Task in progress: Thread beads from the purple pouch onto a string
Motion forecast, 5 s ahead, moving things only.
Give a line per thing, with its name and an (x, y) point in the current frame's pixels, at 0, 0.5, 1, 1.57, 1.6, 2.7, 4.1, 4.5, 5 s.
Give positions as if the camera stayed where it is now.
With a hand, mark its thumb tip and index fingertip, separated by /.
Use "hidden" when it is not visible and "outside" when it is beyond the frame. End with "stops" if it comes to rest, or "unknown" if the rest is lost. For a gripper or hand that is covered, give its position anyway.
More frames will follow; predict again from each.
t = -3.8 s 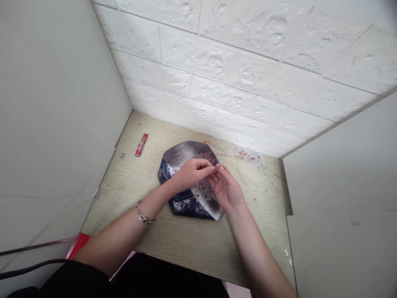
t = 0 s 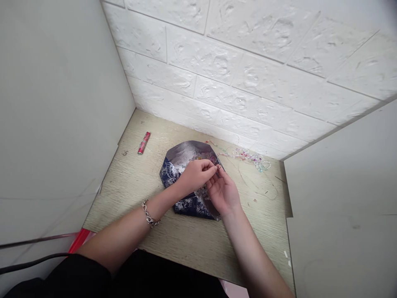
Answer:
right hand: (219, 168)/(218, 167) (219, 169)/(218, 168) (220, 173)/(214, 170) (224, 174)/(221, 174) (226, 173)/(222, 174) (220, 175)/(217, 177) (224, 170)/(224, 167) stops

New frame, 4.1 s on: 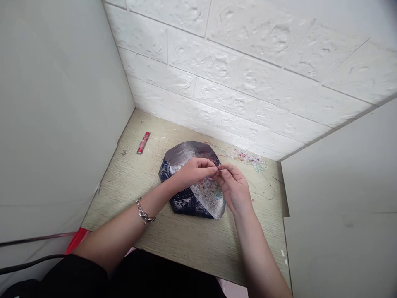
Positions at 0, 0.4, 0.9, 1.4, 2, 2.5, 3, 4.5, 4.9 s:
thin beading string: (218, 169) (218, 169) (218, 169) (217, 168) (215, 168) (217, 169) (217, 168) (221, 158) (229, 155)
left hand: (218, 170)/(216, 175) (219, 170)/(217, 175) (219, 170)/(217, 175) (217, 170)/(214, 175) (218, 170)/(214, 176) (218, 170)/(217, 176) (219, 170)/(219, 176) (213, 168)/(211, 173) (209, 163)/(211, 163)
right hand: (223, 170)/(223, 167) (224, 170)/(223, 166) (224, 170)/(222, 166) (222, 171)/(217, 167) (222, 172)/(214, 168) (221, 172)/(217, 168) (220, 176)/(214, 173) (241, 154)/(233, 162) (301, 132)/(282, 146)

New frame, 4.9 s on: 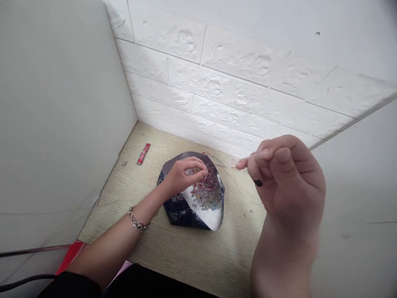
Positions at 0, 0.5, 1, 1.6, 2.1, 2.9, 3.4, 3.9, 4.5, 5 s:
thin beading string: (222, 166) (203, 154) (180, 154) (180, 151) (187, 153) (184, 152) (184, 152) (188, 154) stops
left hand: (206, 174)/(208, 174) (192, 153)/(197, 157) (178, 144)/(183, 145) (178, 144)/(186, 146) (186, 149)/(192, 153) (182, 148)/(187, 154) (182, 149)/(189, 152) (187, 150)/(192, 154) (188, 151)/(193, 155) unknown
right hand: (274, 148)/(261, 160) (220, 160)/(213, 166) (209, 183)/(203, 186) (204, 188)/(196, 192) (196, 187)/(197, 187) (181, 188)/(170, 191) (187, 203)/(180, 205) (212, 175)/(207, 173) (198, 177)/(193, 174) (207, 179)/(205, 172)

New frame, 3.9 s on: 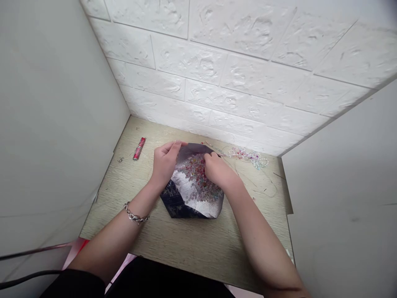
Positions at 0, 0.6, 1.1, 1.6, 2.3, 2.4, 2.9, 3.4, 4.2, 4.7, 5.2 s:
thin beading string: (182, 145) (184, 145) (185, 146) (186, 146) (188, 148) (189, 149) (192, 151) (194, 153) (195, 152) (204, 152) (212, 165)
right hand: (210, 166)/(205, 164) (196, 168)/(190, 166) (206, 170)/(203, 163) (193, 174)/(191, 176) (206, 188)/(202, 169) (203, 186)/(201, 173) (203, 167)/(200, 167) (205, 166)/(203, 169) (207, 176)/(203, 177) (208, 181)/(203, 181) (222, 163)/(223, 164)

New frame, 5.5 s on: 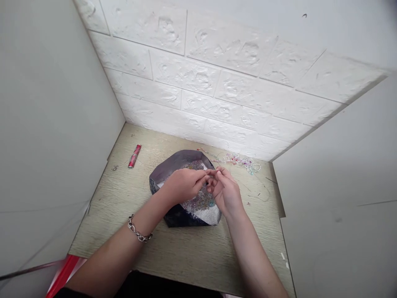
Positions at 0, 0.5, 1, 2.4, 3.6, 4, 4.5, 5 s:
small bead: (215, 171) (218, 170) (206, 176) (214, 170) (208, 174) (206, 173) stops
left hand: (205, 179)/(203, 184) (205, 184)/(200, 190) (203, 172)/(209, 189) (206, 173)/(210, 167) (208, 175)/(206, 181) (205, 173)/(204, 179) (206, 174)/(204, 182) (206, 176)/(210, 167)
right hand: (217, 171)/(218, 171) (221, 170)/(221, 169) (208, 178)/(208, 179) (216, 170)/(213, 174) (211, 175)/(206, 176) (207, 175)/(204, 174) (210, 174)/(208, 173) (215, 172)/(214, 172)

